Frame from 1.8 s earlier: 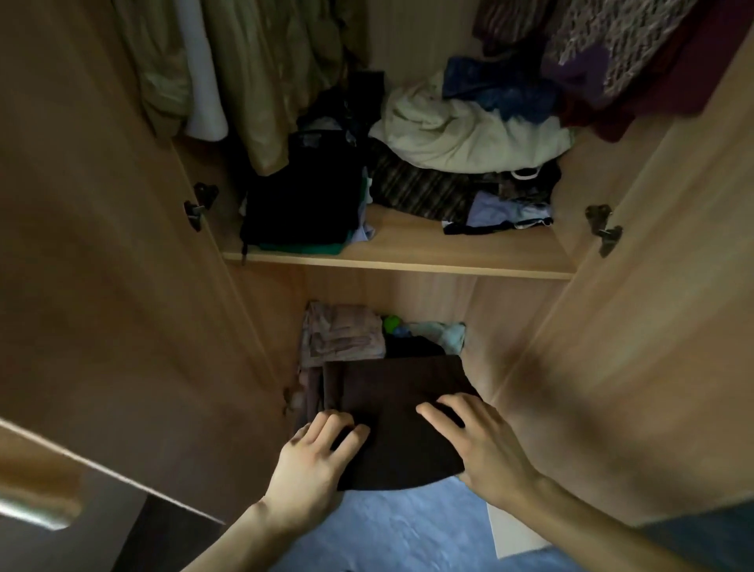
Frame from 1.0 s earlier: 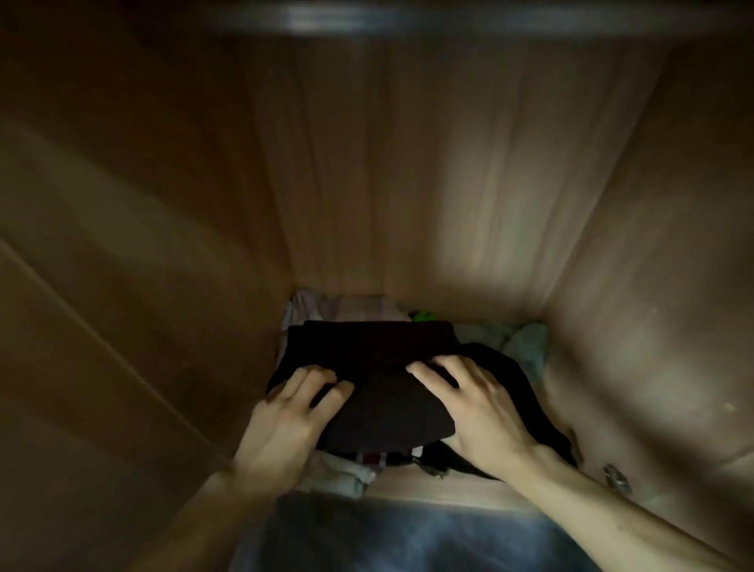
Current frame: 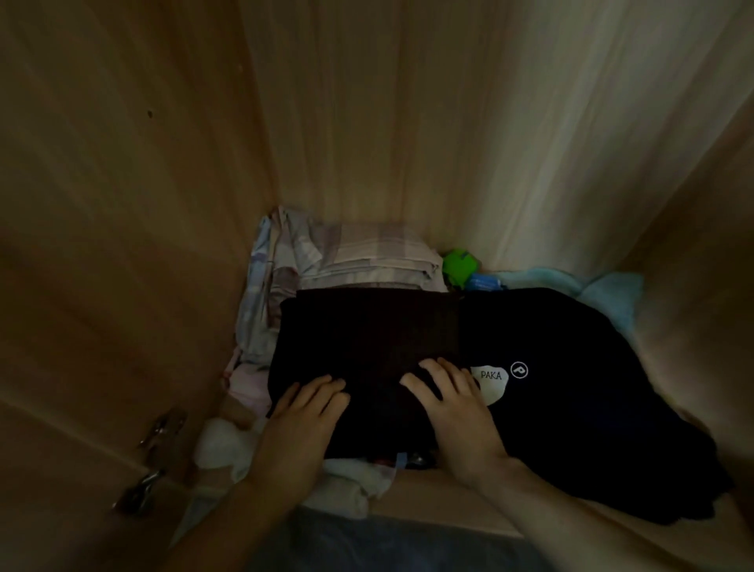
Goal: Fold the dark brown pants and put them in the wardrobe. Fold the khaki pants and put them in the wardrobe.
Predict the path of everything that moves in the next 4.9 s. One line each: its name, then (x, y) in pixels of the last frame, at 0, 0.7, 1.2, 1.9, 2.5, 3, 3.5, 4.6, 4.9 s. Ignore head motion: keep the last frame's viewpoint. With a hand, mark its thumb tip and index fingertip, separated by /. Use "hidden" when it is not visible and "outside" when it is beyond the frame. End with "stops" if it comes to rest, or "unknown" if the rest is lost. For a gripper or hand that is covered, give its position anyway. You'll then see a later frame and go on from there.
left hand: (324, 457)/(349, 407) (370, 404)/(356, 342) (372, 415)/(360, 359) unknown
right hand: (424, 438)/(400, 377) (386, 410)/(402, 340) (388, 419)/(406, 351) unknown

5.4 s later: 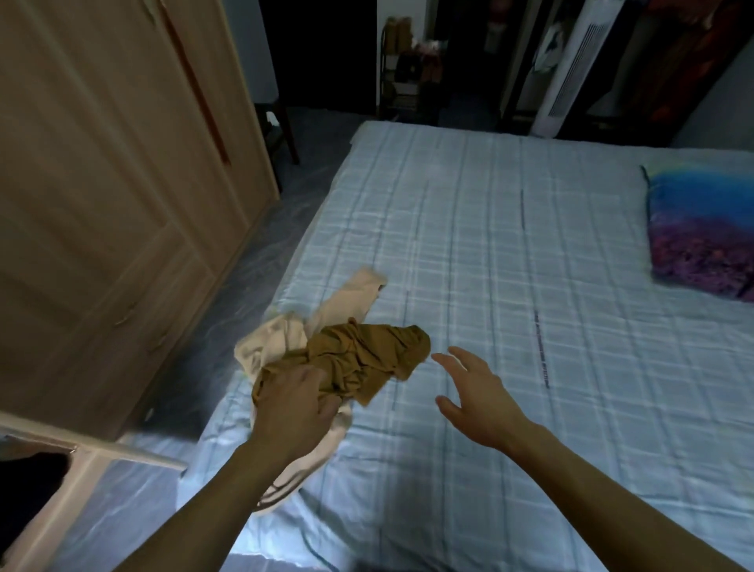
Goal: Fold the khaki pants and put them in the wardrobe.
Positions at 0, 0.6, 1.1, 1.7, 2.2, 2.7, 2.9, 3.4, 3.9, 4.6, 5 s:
khaki pants: (348, 360) (348, 360) (348, 360) (338, 351) (392, 315) (405, 305) (461, 294) (625, 201) (566, 252) (532, 267) (529, 269)
left hand: (337, 394)/(322, 394) (364, 391)/(354, 379) (360, 411)/(361, 394) (373, 364)/(375, 364) (387, 269)/(393, 269) (421, 182)/(428, 183) (450, 143)/(455, 147) outside (494, 65)/(531, 41) (460, 91)/(493, 70) (445, 106)/(468, 94)
right hand: (436, 394)/(436, 350) (404, 394)/(404, 364) (392, 404)/(385, 377) (384, 385)/(383, 364) (406, 318)/(412, 319) (490, 295)/(489, 291) (574, 244)/(578, 241) outside outside (676, 221)/(689, 184) (698, 194)/(726, 192)

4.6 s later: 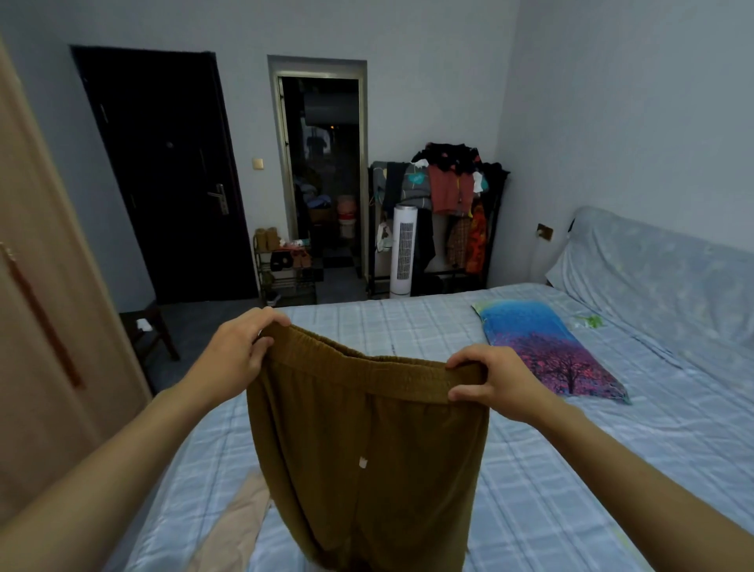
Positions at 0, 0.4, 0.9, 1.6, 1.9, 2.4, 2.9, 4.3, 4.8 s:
khaki pants: (369, 460) (366, 463) (374, 459) (378, 462) (375, 468) (371, 482) (379, 491) (368, 396) (360, 334)
left hand: (271, 338)/(290, 323) (263, 348)/(275, 342) (284, 364)/(267, 352) (285, 359)/(289, 361) (312, 356)/(304, 360) (370, 373)/(362, 374) (333, 397)/(347, 373) (321, 306)/(318, 260) (303, 163)/(292, 147)
right hand: (447, 397)/(446, 368) (453, 374)/(466, 370) (468, 343)/(473, 338) (472, 357)/(476, 356) (436, 362)/(443, 362) (380, 371)/(383, 370) (393, 390)/(383, 370) (394, 269)/(399, 255) (407, 157)/(411, 134)

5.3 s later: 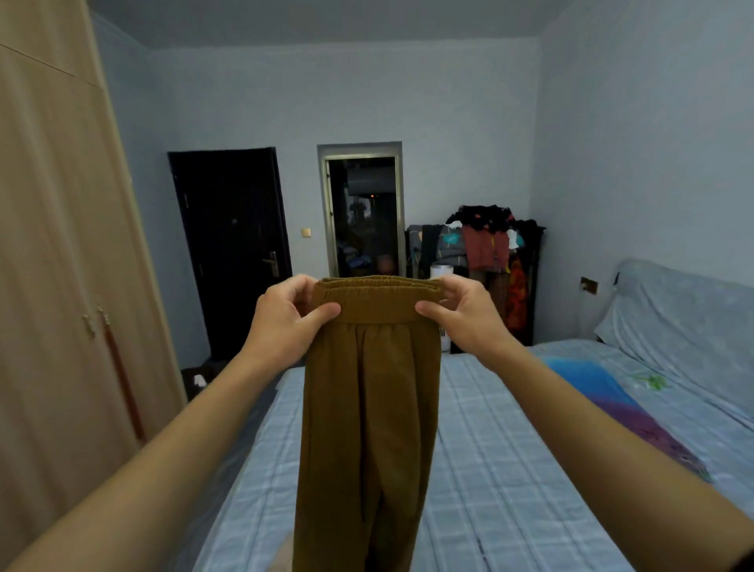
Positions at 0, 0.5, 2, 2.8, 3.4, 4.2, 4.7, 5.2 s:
khaki pants: (369, 436) (378, 469) (384, 367) outside outside outside outside outside
left hand: (339, 304)/(332, 301) (339, 345)/(337, 338) (341, 303)/(331, 295) outside outside outside outside outside
right hand: (418, 304)/(416, 292) (428, 337)/(423, 330) (417, 285)/(414, 275) outside outside outside outside outside

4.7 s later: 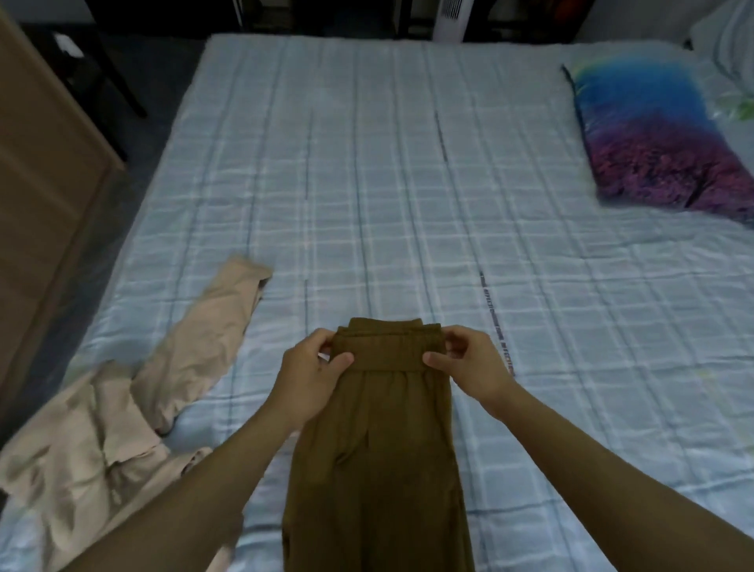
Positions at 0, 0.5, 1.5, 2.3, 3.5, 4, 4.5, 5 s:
khaki pants: (377, 454) (378, 450) (378, 450) (379, 437) (381, 444) (379, 427) (378, 400) (374, 385)
left hand: (350, 352)/(349, 350) (369, 374)/(358, 344) (359, 500)/(353, 456) outside outside (321, 550)/(335, 534) (328, 386)/(323, 364) (329, 338)/(309, 316)
right hand: (424, 359)/(425, 341) (395, 365)/(404, 330) (388, 518)/(395, 467) outside outside (457, 539)/(453, 538) (435, 375)/(441, 376) (419, 324)/(427, 318)

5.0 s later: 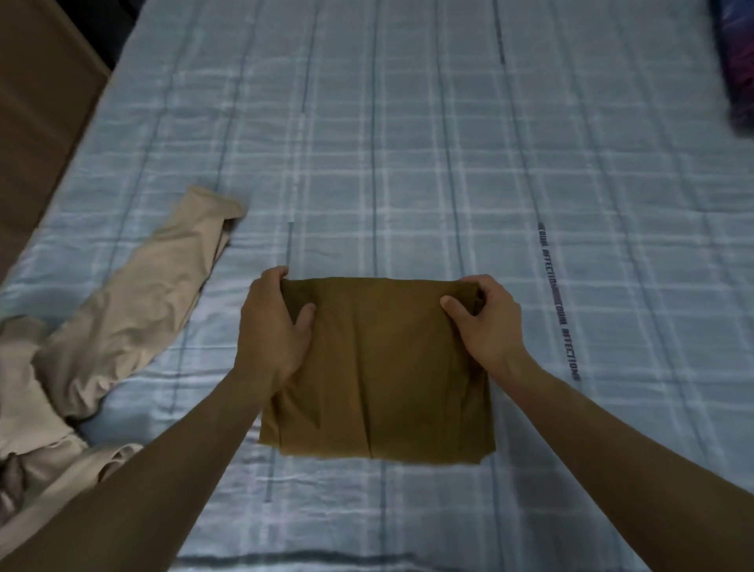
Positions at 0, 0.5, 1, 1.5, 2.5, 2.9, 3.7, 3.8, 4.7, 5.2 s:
left hand: (310, 307)/(285, 273) (354, 451)/(349, 422) (281, 452)/(293, 447) (251, 453)/(268, 457) (373, 373)/(368, 318) (370, 372)/(363, 319) (309, 447)/(326, 423) (303, 450)/(323, 427) unknown
right hand: (443, 295)/(455, 286) (392, 452)/(396, 400) (435, 458)/(434, 451) (459, 457)/(456, 456) (408, 373)/(417, 322) (414, 377)/(420, 326) (443, 448)/(421, 414) (443, 446)/(425, 417) unknown

